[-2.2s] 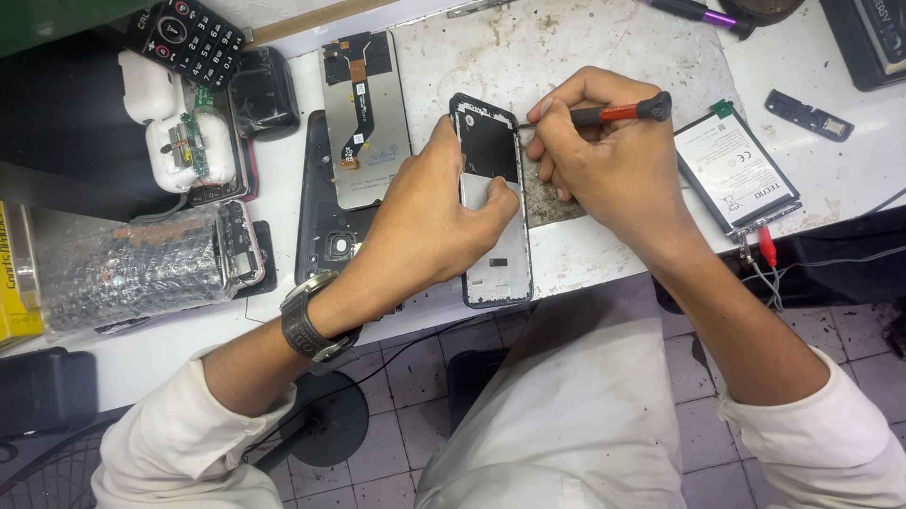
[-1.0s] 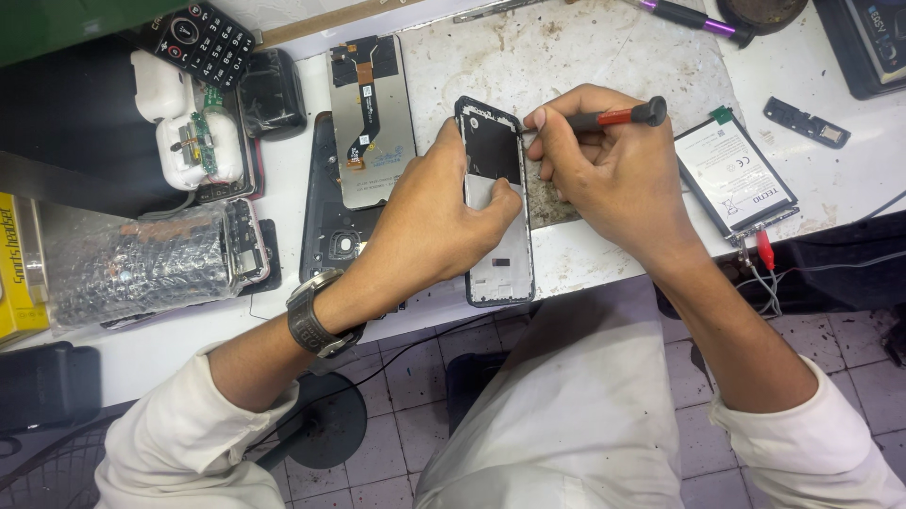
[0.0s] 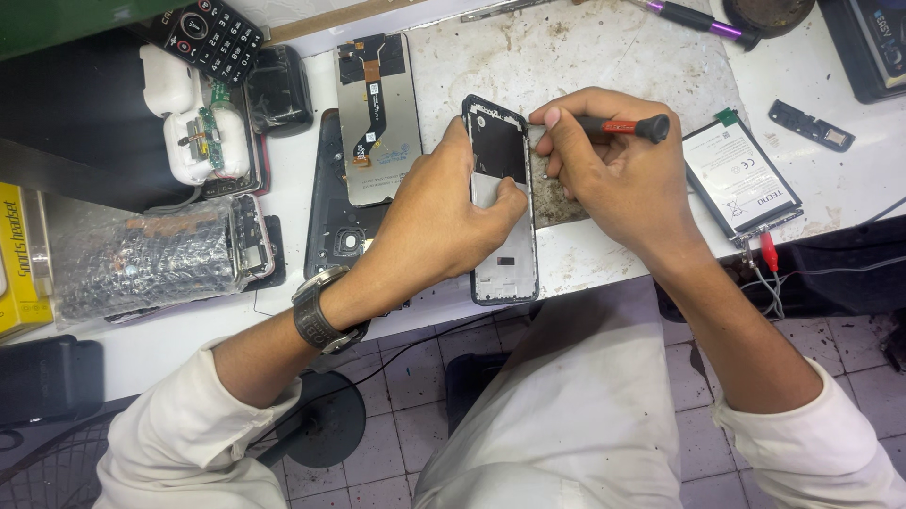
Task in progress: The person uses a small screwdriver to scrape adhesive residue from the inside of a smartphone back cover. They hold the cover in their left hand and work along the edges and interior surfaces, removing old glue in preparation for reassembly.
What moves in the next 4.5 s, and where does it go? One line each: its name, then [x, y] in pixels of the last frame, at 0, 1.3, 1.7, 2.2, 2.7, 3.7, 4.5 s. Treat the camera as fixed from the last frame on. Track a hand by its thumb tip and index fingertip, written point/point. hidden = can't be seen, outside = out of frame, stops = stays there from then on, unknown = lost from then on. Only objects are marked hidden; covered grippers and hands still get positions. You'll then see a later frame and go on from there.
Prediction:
black and silver smartphone housing: [501, 199] [497, 201] [496, 202] [491, 200] [491, 207] [485, 215] [475, 209]
orange and black small screwdriver: [596, 124] [592, 134] [583, 129] [598, 122] [551, 149] [589, 142] [545, 165]
left hand: [514, 187]/[496, 150] [509, 187]/[492, 152] [507, 191]/[487, 158] [503, 192]/[480, 164] [500, 196]/[471, 162] [497, 208]/[452, 180] [481, 207]/[447, 168]
right hand: [550, 118]/[533, 126] [546, 123]/[529, 136] [534, 126]/[519, 123] [550, 110]/[534, 111] [513, 135]/[519, 129] [542, 118]/[545, 116] [516, 145]/[511, 140]

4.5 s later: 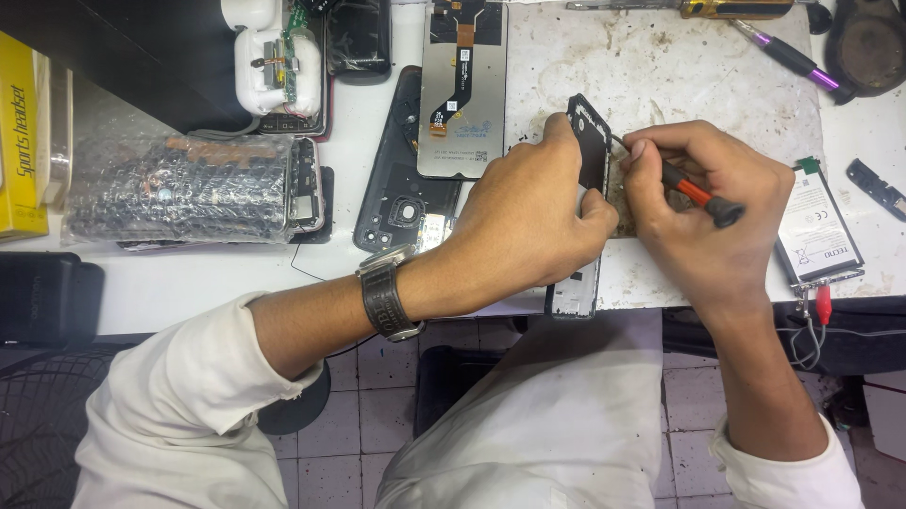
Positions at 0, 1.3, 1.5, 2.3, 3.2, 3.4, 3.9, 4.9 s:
orange and black small screwdriver: [674, 177] [698, 198] [708, 210] [708, 195] [700, 202] [699, 202] [699, 203] [686, 206]
left hand: [596, 207]/[556, 156] [606, 207]/[566, 173] [615, 205]/[571, 170] [610, 204]/[573, 170] [607, 206]/[569, 176] stops
right hand: [647, 149]/[641, 142] [671, 159]/[646, 163] [670, 159]/[642, 170] [679, 150]/[645, 163] [665, 158]/[641, 161] [667, 159]/[646, 158] [667, 163]/[645, 165] [647, 172]/[630, 172]

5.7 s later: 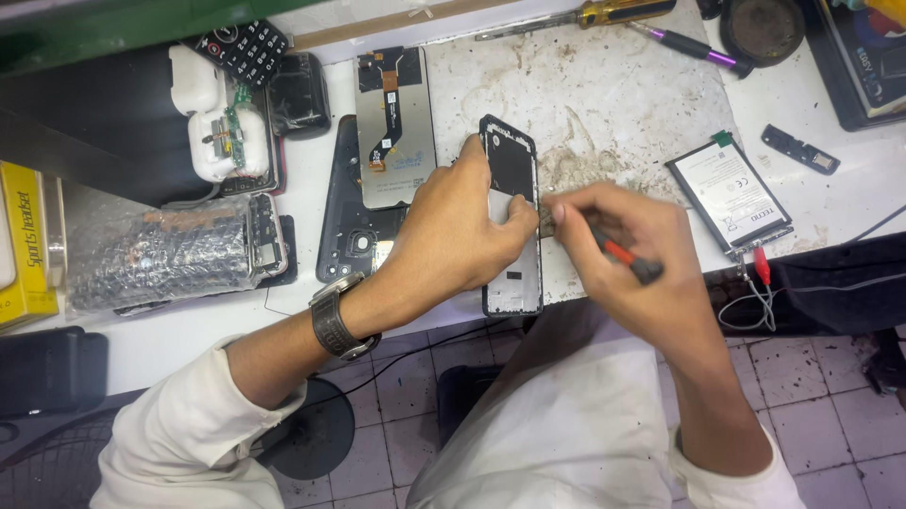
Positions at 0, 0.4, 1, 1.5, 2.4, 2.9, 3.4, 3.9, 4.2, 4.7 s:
orange and black small screwdriver: [603, 240] [616, 257] [610, 207] [605, 222] [591, 256] [606, 346] [615, 355] [605, 267] [616, 307] [611, 294]
left hand: [524, 206]/[489, 182] [530, 194]/[501, 162] [532, 201]/[502, 179] [528, 200]/[499, 175] [524, 203]/[493, 183] stops
right hand: [558, 210]/[546, 200] [575, 221]/[560, 222] [569, 186]/[557, 196] [567, 203]/[557, 206] [559, 239]/[548, 234] [566, 307]/[556, 294] [564, 305]/[550, 297] [558, 234]/[544, 231] [561, 270]/[545, 266] [563, 261]/[547, 255]

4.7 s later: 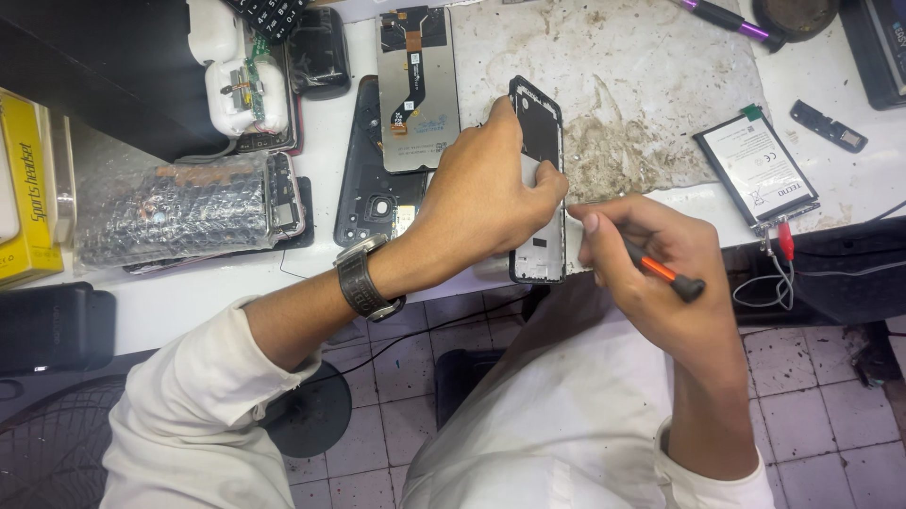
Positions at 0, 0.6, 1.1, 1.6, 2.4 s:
orange and black small screwdriver: [634, 256] [653, 207] [653, 216] [642, 209] [643, 159]
right hand: [587, 222]/[569, 218] [597, 199]/[582, 198] [591, 205]/[584, 212] [583, 194]/[573, 188] [580, 147]/[571, 160]

